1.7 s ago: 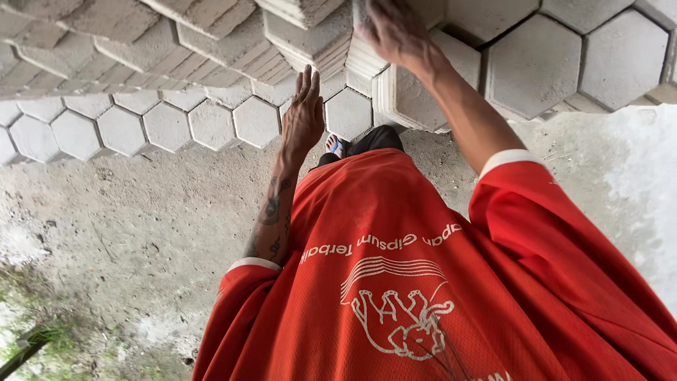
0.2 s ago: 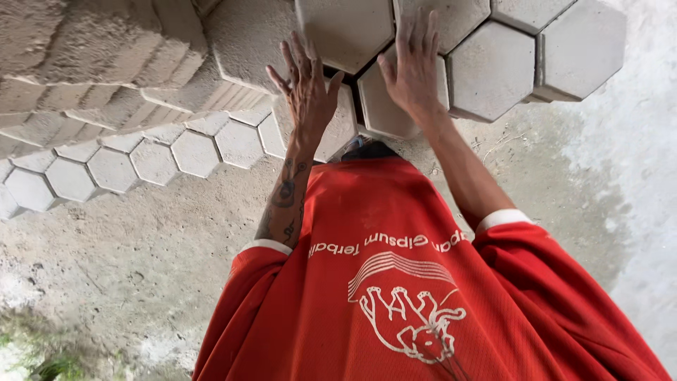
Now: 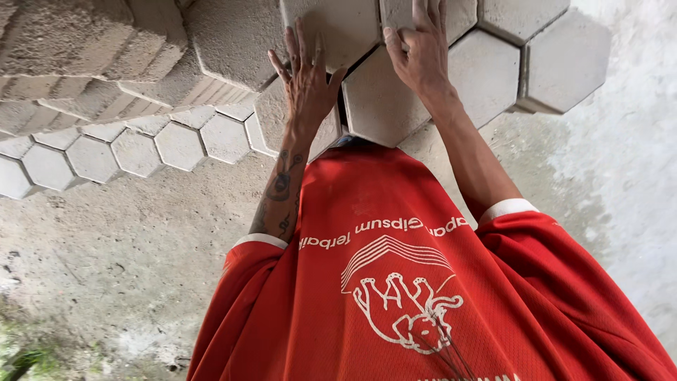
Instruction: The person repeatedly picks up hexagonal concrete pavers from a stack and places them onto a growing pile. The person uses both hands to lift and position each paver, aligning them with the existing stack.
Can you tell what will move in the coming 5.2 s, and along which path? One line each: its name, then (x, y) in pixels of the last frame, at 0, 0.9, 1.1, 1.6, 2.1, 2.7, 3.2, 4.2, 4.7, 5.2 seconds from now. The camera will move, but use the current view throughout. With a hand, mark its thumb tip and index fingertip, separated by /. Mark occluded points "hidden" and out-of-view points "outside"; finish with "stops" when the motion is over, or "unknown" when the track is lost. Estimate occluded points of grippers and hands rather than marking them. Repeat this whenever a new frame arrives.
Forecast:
left hand: (346, 68)/(321, 31) (383, 64)/(379, 25) (376, 53)/(371, 12) (360, 45)/(351, 1) (358, 46)/outside (359, 48)/(349, 0) (353, 48)/(350, 1) (291, 7)/outside (295, 1)/outside (295, 7)/outside
right hand: (387, 29)/(399, 48) (416, 41)/(459, 1) (425, 26)/outside (386, 22)/outside (369, 15)/(385, 10) (373, 31)/(385, 34) (392, 3)/outside (326, 10)/outside (338, 3)/outside (336, 7)/outside

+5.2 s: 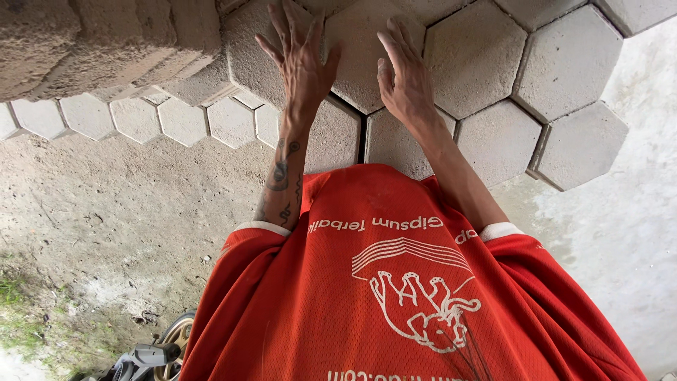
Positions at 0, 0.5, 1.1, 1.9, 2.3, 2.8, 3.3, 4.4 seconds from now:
left hand: (340, 41)/(321, 6) (342, 41)/(328, 7) (336, 49)/(329, 42) (274, 96)/(279, 76) (268, 115)/(259, 91) (331, 147)/(335, 124) (370, 187)/(376, 150) (498, 177)/(491, 149)
right hand: (383, 58)/(379, 30) (383, 63)/(379, 35) (379, 65)/(375, 40) (314, 86)/(324, 81) (293, 92)/(302, 69) (377, 142)/(404, 113) (402, 188)/(433, 166) (529, 188)/(551, 155)

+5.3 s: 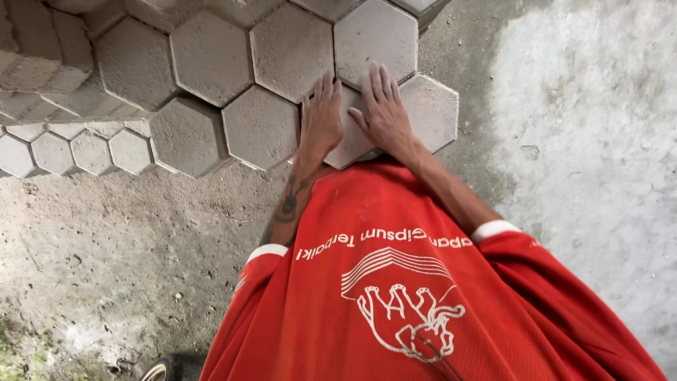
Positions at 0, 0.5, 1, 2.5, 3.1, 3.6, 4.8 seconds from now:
left hand: (337, 108)/(337, 80) (315, 100)/(315, 71) (299, 133)/(291, 112) (97, 240)/(102, 222) outside outside outside
right hand: (347, 111)/(363, 73) (365, 67)/(397, 40) (329, 127)/(336, 103) (129, 207)/(137, 186) outside outside outside

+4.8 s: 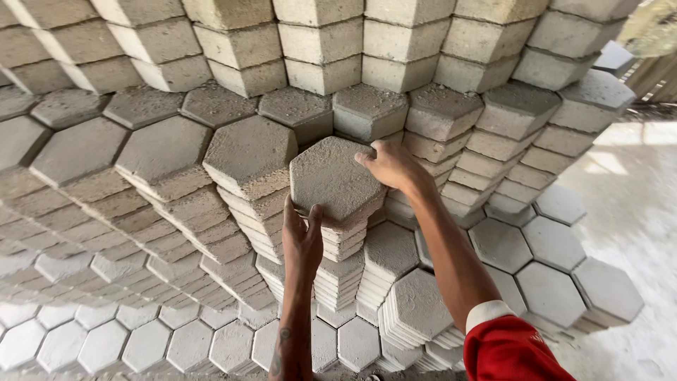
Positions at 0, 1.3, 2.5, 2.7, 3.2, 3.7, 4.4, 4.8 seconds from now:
grey hexagonal concrete paver: (335, 180) outside (364, 322) stops
grey hexagonal concrete paver: hidden hidden hidden hidden (337, 176) (350, 165) (359, 188) (364, 207)
left hand: (322, 201)/(292, 190) outside/(312, 370) (349, 320)/(347, 322) (352, 318)/(349, 315) (324, 314)/(325, 312) (318, 217)/(307, 198) (314, 215)/(312, 209) (311, 228)/(305, 208)
right hand: (360, 158)/(373, 148) outside (377, 334)/(376, 336) (372, 326)/(373, 333) (355, 320)/(357, 324) (368, 174)/(367, 190) (357, 175)/(379, 160) (376, 219)/(399, 206)

